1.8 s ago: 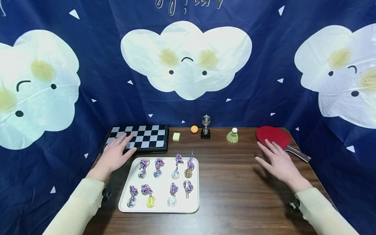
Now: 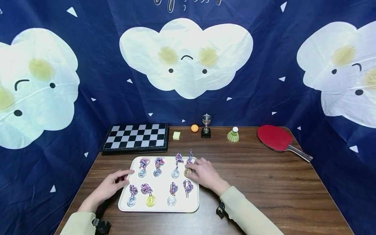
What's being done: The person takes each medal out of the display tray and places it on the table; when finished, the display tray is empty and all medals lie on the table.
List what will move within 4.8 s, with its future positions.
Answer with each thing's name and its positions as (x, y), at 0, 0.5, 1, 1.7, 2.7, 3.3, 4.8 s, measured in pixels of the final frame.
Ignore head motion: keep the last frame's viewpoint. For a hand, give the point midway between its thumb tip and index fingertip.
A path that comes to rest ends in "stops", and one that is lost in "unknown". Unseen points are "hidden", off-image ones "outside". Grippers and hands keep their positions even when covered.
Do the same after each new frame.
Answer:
bronze medal with striped ribbon: (189, 170) (188, 171) (189, 170) (198, 164) (212, 162) (214, 158) (214, 158)
right hand: (181, 172) (181, 173) (183, 173) (192, 167) (206, 164) (196, 162) (169, 174)

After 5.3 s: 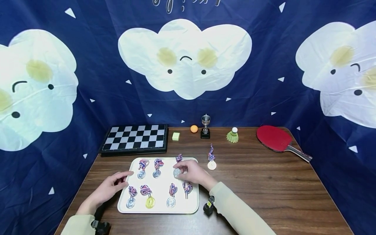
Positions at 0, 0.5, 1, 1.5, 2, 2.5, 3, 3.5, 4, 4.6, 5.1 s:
silver medal with striped ribbon: (177, 170) (198, 159) (226, 161) (229, 162) stops
gold medal with striped ribbon: (187, 197) (187, 197) (187, 197) (187, 197) (187, 197) (187, 197) (188, 199) (186, 202) (188, 198) (215, 173) (241, 164)
right hand: (170, 173) (192, 163) (221, 163) (222, 163) (218, 164) (183, 201) (180, 208) (180, 207) (181, 202) (210, 177) (236, 167)

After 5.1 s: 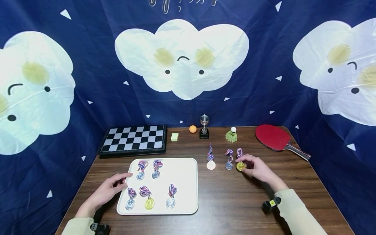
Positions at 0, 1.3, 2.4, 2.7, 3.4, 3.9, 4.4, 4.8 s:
silver medal with striped ribbon: (171, 200) (171, 200) (172, 201) (173, 201) (176, 195) (212, 171) (250, 158) (257, 162)
right hand: (235, 167) (205, 176) (164, 206) (164, 207) (170, 199) (206, 175) (245, 161) (253, 165)

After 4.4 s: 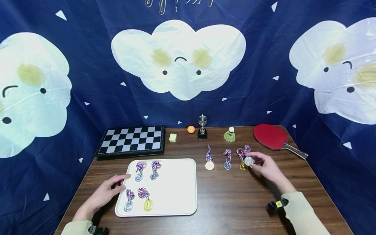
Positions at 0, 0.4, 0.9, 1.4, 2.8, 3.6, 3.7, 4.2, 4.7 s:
silver medal with striped ribbon: (248, 158) (255, 162) (259, 162) stops
silver medal with striped ribbon: (154, 173) (154, 173) (154, 173) (154, 173) (155, 175) (155, 177) (156, 177) (161, 178) (183, 176)
right hand: (244, 161) (251, 165) (254, 164) (227, 159) (148, 177) (148, 181) (149, 182) (153, 182) (176, 181)

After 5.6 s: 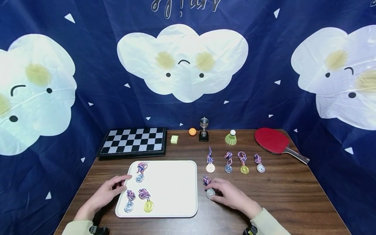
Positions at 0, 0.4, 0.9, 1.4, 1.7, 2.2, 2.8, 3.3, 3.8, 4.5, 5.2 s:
gold medal with striped ribbon: (149, 203) (149, 203) (149, 203) (147, 204) (148, 205) (151, 204) (153, 201) (183, 184) (221, 177) (227, 187) (226, 183)
right hand: (203, 195) (202, 193) (165, 201) (140, 207) (140, 210) (144, 211) (145, 206) (176, 189) (214, 181) (222, 191) (189, 180)

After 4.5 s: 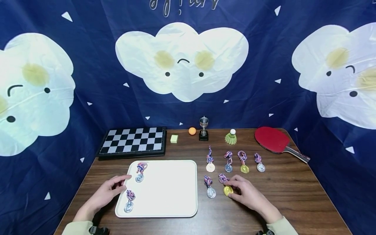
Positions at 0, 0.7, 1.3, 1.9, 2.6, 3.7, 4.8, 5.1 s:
silver medal with striped ribbon: (140, 175) (140, 175) (140, 175) (143, 177) (145, 177) (182, 173) (245, 187) (245, 188)
right hand: (222, 191) (188, 180) (141, 183) (134, 182) (137, 183) (176, 177) (239, 191) (240, 192)

